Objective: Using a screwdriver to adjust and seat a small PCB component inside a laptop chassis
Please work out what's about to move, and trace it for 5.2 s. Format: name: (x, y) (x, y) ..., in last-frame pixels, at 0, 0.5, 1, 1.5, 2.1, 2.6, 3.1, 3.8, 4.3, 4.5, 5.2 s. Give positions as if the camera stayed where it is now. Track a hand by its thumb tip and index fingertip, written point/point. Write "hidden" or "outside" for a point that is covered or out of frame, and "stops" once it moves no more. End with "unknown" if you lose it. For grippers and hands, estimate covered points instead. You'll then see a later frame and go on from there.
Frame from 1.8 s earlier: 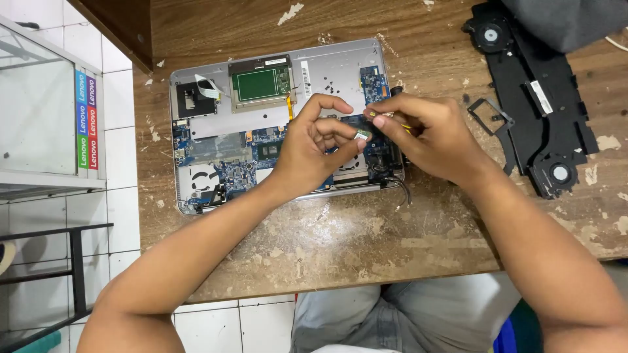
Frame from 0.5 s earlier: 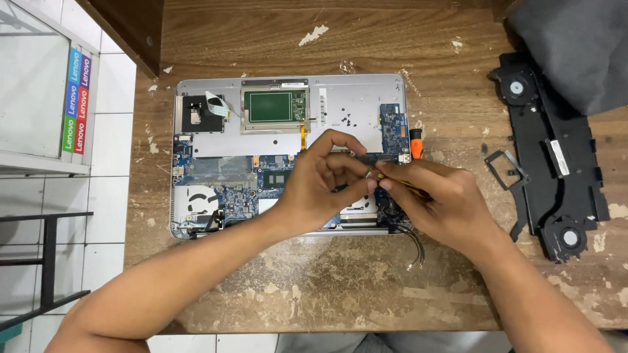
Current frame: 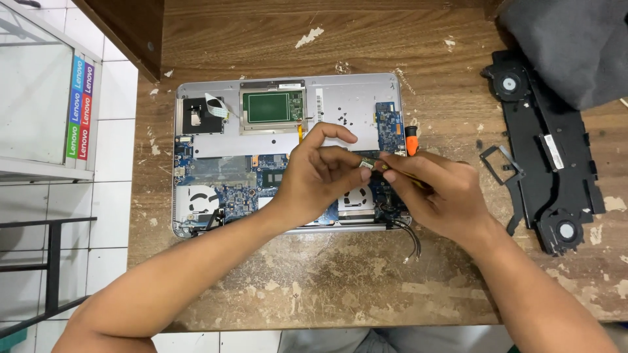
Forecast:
small green circuit board: (368, 165) (367, 164) (373, 191) (368, 167) (371, 173) (375, 175) (357, 158) (369, 167) (370, 172) (376, 179) (371, 175)
thin yellow-handled tool: (409, 177) (408, 178) (399, 189) (406, 181) (403, 181) (415, 171) (403, 178) (412, 171) (402, 181) (413, 171) (401, 183)
left hand: (366, 177)/(356, 144) (364, 175)/(355, 142) (377, 204)/(382, 162) (369, 178)/(365, 149) (374, 181)/(377, 175) (374, 184)/(379, 176) (362, 166)/(361, 154) (364, 171)/(358, 167) (369, 182)/(354, 178) stops
right hand: (385, 168)/(377, 161) (390, 172)/(382, 163) (378, 178)/(368, 172) (384, 178)/(383, 171) (384, 176)/(378, 171) (393, 164)/(392, 157) (385, 174)/(384, 165) (396, 168)/(395, 161) (382, 180)/(384, 178) (394, 167)/(398, 166) (382, 179)/(387, 181)

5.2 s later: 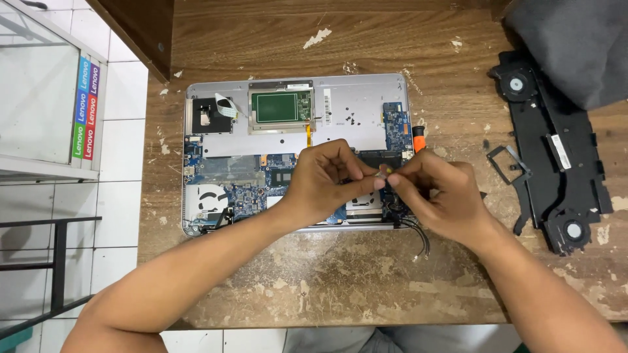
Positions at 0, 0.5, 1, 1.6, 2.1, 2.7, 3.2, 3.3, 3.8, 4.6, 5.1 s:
thin yellow-handled tool: (409, 182) (420, 170) (424, 167) (414, 190) (413, 188) (412, 185) (418, 180) (413, 184) (413, 188) (418, 178) (419, 177)
left hand: (379, 183)/(362, 178) (380, 186)/(363, 181) (380, 183)/(367, 180) (380, 182)/(367, 176) (383, 179)/(371, 173) (381, 183)/(368, 175) (380, 178)/(367, 168) (381, 178)/(368, 169) (378, 178)/(368, 167) (374, 176)/(368, 162) (377, 182)/(369, 161)
right hand: (391, 178)/(396, 180) (402, 165)/(405, 172) (405, 164)/(410, 170) (392, 184)/(396, 193) (390, 183)/(396, 190) (388, 180)/(393, 186) (398, 173)/(403, 179) (393, 178)/(397, 183) (391, 182)/(397, 188) (399, 173)/(406, 180) (402, 172)/(407, 178)

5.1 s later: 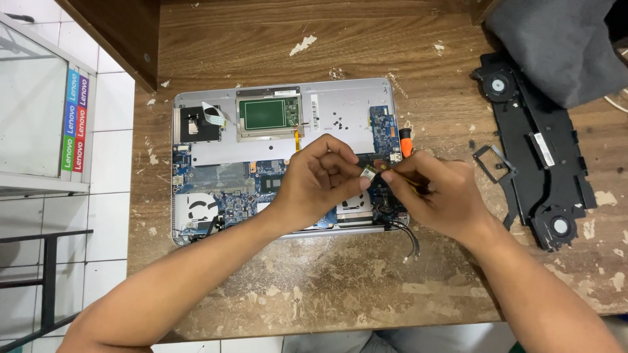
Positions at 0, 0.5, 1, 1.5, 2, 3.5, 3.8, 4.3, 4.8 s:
left hand: (365, 184)/(357, 164) (368, 185)/(359, 166) (369, 188)/(361, 166) (370, 187)/(361, 167) (363, 176)/(354, 159) (365, 181)/(373, 167) stops

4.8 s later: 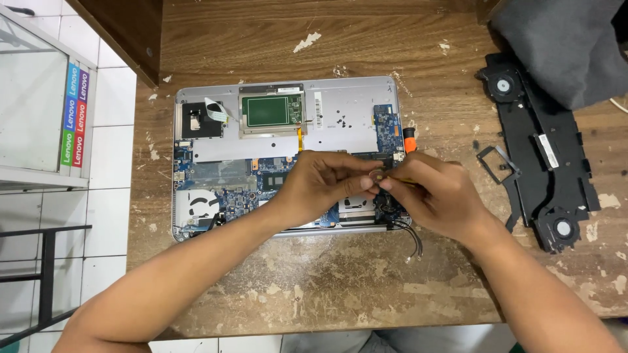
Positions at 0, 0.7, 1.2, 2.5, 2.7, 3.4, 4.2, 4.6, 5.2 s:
thin yellow-handled tool: (404, 182) (422, 162) (418, 166) (403, 183) (415, 169) (404, 177) (401, 187) (402, 188) (410, 172)
left hand: (372, 185)/(380, 168) (368, 186)/(375, 172) (368, 187)/(370, 173) (369, 188)/(373, 169) (368, 187)/(372, 168) (369, 184)/(372, 164) (373, 188)/(374, 171) (372, 190)/(371, 173) (369, 189)/(369, 175)
right hand: (384, 176)/(389, 182) (400, 159)/(410, 164) (398, 161)/(407, 166) (382, 180)/(387, 182) (394, 170)/(399, 172) (384, 175)/(389, 177) (381, 184)/(386, 187) (382, 187)/(387, 188) (391, 170)/(397, 175)

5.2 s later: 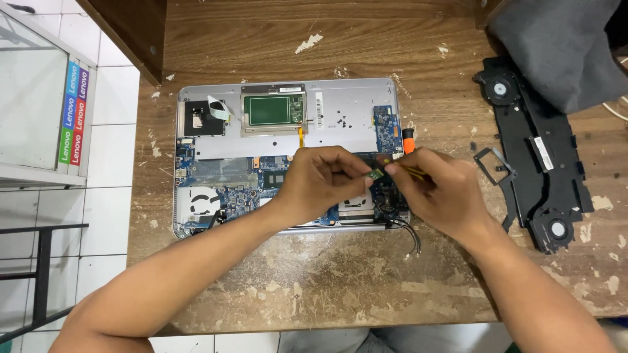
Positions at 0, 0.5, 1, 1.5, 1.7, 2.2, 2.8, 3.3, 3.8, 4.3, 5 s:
thin yellow-handled tool: (410, 171) (422, 164) (420, 165) (413, 174) (413, 172) (412, 174) (411, 174) (404, 182) (403, 189) stops
right hand: (391, 169)/(397, 174) (399, 161)/(409, 165) (400, 162)/(410, 168) (394, 174)/(405, 177) (394, 171)/(405, 175) (395, 172)/(405, 175) (395, 171)/(403, 173) (384, 177)/(393, 181) (386, 185)/(391, 189) (383, 189)/(388, 196) (383, 185)/(388, 197)

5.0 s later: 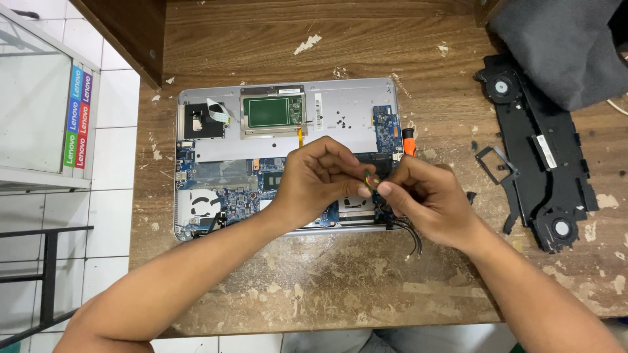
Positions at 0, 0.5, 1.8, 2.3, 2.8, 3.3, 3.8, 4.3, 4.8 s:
small green circuit board: (370, 181) (373, 176) (368, 167) (368, 167) (370, 171) (376, 174) (374, 171) (373, 163) (369, 167)
thin yellow-handled tool: (401, 190) (403, 182) (404, 170) (403, 170) (413, 164) (414, 164) (416, 165) (398, 179) (404, 172)
left hand: (370, 192)/(360, 167) (372, 192)/(365, 161) (366, 177)/(361, 159) (364, 177)/(360, 158) (364, 175)/(363, 156) (368, 179)/(368, 160) (368, 178)/(365, 159) (367, 180)/(369, 154) (371, 182)/(373, 154)
right hand: (380, 186)/(386, 197) (383, 180)/(391, 189) (385, 164)/(398, 176) (383, 167)/(394, 175) (396, 160)/(405, 168) (393, 160)/(404, 168) (395, 160)/(408, 170) (379, 175)/(387, 183) (386, 167)/(395, 174)

